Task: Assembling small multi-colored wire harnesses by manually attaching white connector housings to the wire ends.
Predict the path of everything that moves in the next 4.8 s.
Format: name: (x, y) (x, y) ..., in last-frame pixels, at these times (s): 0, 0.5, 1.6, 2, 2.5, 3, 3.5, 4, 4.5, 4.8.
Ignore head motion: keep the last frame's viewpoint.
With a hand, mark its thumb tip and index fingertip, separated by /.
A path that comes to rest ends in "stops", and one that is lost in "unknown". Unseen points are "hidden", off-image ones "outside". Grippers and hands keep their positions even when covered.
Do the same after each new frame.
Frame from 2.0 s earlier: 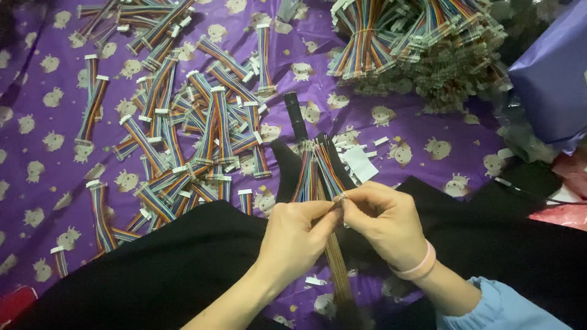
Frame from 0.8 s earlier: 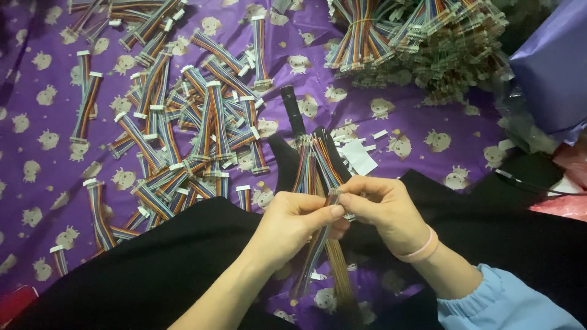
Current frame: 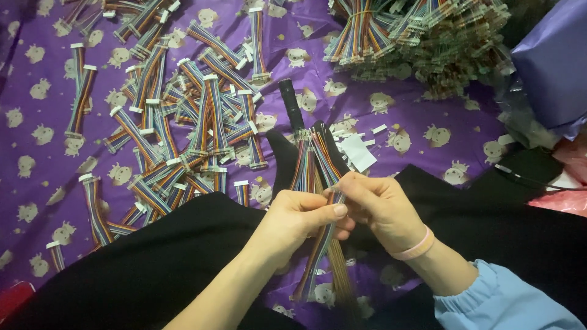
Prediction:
rainbow ribbon wire harness: (319, 248) (320, 249) (313, 228) (313, 230) (289, 232) (293, 237) (286, 242) stops
small white connector housing: hidden hidden hidden hidden (342, 195) (327, 207) (338, 212) stops
left hand: (341, 211)/(347, 217) (342, 212)/(349, 218) (341, 203)/(351, 207) (341, 200)/(350, 201) (326, 210)/(331, 214) (335, 225)/(342, 225) (326, 229)/(330, 232) (325, 225)/(328, 231) (321, 228)/(324, 235) (323, 227)/(323, 235)
right hand: (345, 183)/(330, 199) (343, 187)/(333, 203) (344, 185)/(330, 188) (344, 178)/(325, 186) (343, 202)/(330, 182) (335, 216)/(326, 208) (344, 210)/(332, 204) stops

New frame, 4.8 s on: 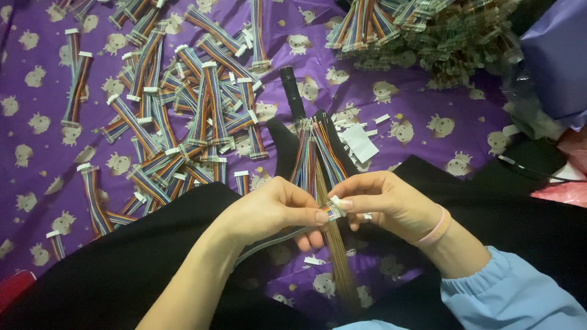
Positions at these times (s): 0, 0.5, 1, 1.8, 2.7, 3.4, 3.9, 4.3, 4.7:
rainbow ribbon wire harness: (283, 236) (282, 237) (281, 236) (278, 225) (275, 212) (278, 211) (213, 119) (218, 121) (218, 121)
rainbow ribbon wire harness: hidden hidden hidden (301, 169) (301, 169) (301, 169) (301, 169) (316, 166) (306, 139)
small white connector housing: (337, 204) (334, 205) (331, 205) (326, 204) (330, 200) (329, 193) (205, 97) (180, 101) (180, 101)
left hand: (323, 220)/(324, 228) (322, 222)/(323, 229) (321, 220)/(320, 230) (321, 214)/(320, 225) (317, 211)/(310, 225) (319, 203)/(315, 215) (255, 172)/(241, 147) (315, 184)/(310, 193) (329, 188)/(342, 188)
right hand: (342, 203)/(331, 195) (340, 206)/(330, 199) (334, 205)/(325, 196) (327, 208)/(323, 199) (331, 204)/(328, 195) (328, 193)/(326, 187) (337, 179)/(331, 181) (320, 211)/(317, 224) (333, 201)/(332, 215)

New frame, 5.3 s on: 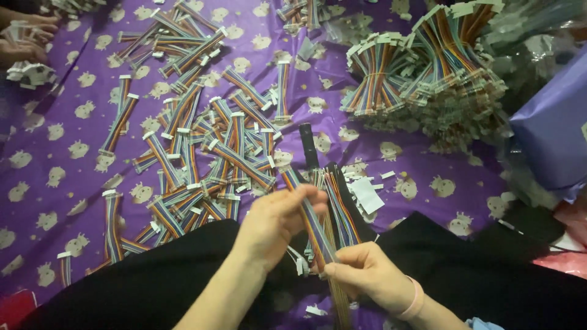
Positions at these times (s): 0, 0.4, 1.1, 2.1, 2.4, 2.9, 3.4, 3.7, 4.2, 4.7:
rainbow ribbon wire harness: (309, 220) (311, 267) (329, 275) (312, 256) (312, 264) (310, 264) (302, 267) stops
small white connector housing: hidden hidden hidden (352, 234) (344, 236) (345, 240) (347, 249) stops
left hand: (298, 189)/(314, 193) (330, 224)/(341, 230) (350, 246)/(359, 254) (339, 229)/(344, 231) (346, 250)/(348, 260) (341, 249)/(345, 258) (338, 262)/(335, 270) stops
right hand: (329, 271)/(320, 278) (352, 239)/(341, 237) (359, 231)/(344, 233) (357, 236)/(342, 206) (350, 245)/(339, 236) (354, 249)/(338, 236) (357, 253)/(341, 244) (354, 252)/(340, 245) (352, 252)/(338, 245) (348, 252)/(338, 243)

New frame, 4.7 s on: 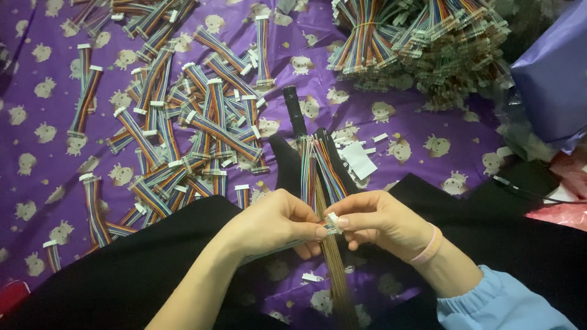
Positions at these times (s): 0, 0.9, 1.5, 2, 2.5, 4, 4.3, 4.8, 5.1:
rainbow ribbon wire harness: (283, 246) (286, 243) (288, 242) (288, 243) (290, 243) (284, 215) (287, 220) (200, 135) (200, 135)
small white connector housing: (334, 219) (333, 216) (335, 216) (333, 216) (334, 216) (333, 207) (336, 205) (191, 98) (191, 98)
left hand: (322, 235)/(321, 240) (322, 233)/(321, 238) (327, 235)/(323, 240) (324, 235)/(321, 241) (327, 236)/(323, 243) (317, 223)/(313, 234) (320, 222)/(316, 233) (272, 218)/(269, 190) (289, 241)/(287, 241)
right hand: (337, 222)/(328, 213) (337, 220)/(326, 212) (338, 221)/(329, 213) (335, 223)/(326, 213) (335, 221)/(327, 214) (329, 213)/(326, 205) (331, 209)/(327, 201) (348, 196)/(343, 193) (383, 183)/(377, 180)

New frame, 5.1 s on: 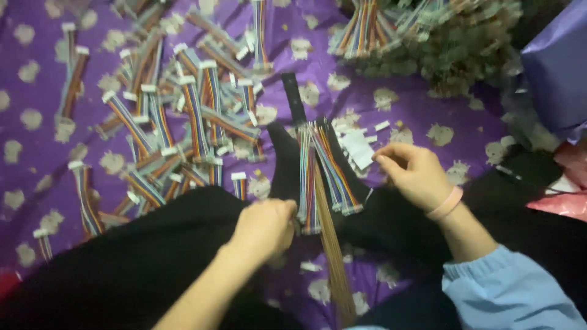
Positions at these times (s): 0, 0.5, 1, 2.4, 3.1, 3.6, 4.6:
rainbow ribbon wire harness: hidden hidden hidden hidden (297, 182) (316, 168) (311, 162)
white paper slip: (358, 149) (358, 149) (395, 123) (433, 97) stops
handful of white connector housings: (346, 135) (346, 135) (346, 135) (398, 136) (412, 168) (361, 240) (367, 236)
left hand: (284, 222)/(282, 222) (320, 271)/(317, 270) (323, 258)/(318, 255) (329, 168)/(323, 143) (307, 219)/(286, 221) (319, 218)/(302, 237) (331, 193)/(345, 197)
right hand: (381, 162)/(375, 159) (416, 161)/(408, 156) (396, 142)/(394, 117) (400, 101)/(380, 103) (407, 126)/(389, 136) (326, 224)/(327, 241) (336, 222)/(345, 241)

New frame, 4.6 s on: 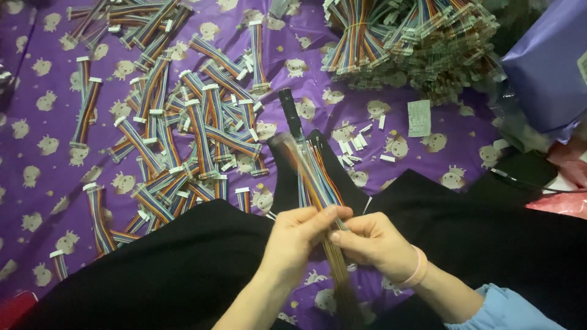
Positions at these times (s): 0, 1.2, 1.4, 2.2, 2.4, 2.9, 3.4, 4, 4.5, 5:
rainbow ribbon wire harness: (313, 183) (326, 265) (323, 264) (322, 264) (322, 264) (316, 237) (287, 235) (295, 243) (291, 248) (289, 251)
handful of white connector housings: (367, 249) (371, 231) (372, 229) (371, 227) (368, 229) (369, 228) (361, 222) (364, 224) (369, 225) (368, 221)
left hand: (331, 211)/(345, 214) (341, 229)/(351, 233) (344, 226)/(352, 231) (343, 229)/(351, 235) (342, 228)/(350, 235) (337, 217)/(345, 218) (326, 220)/(331, 222) (334, 233)/(340, 231) (326, 239)/(330, 240) (328, 237)/(327, 242)
right hand: (338, 237)/(346, 255) (340, 214)/(333, 224) (344, 208)/(336, 216) (344, 205)/(338, 217) (341, 209)/(331, 219) (346, 199)/(336, 203) (348, 204)/(340, 197) (342, 221)/(337, 214) (347, 226)/(337, 219) (342, 225)/(332, 217)

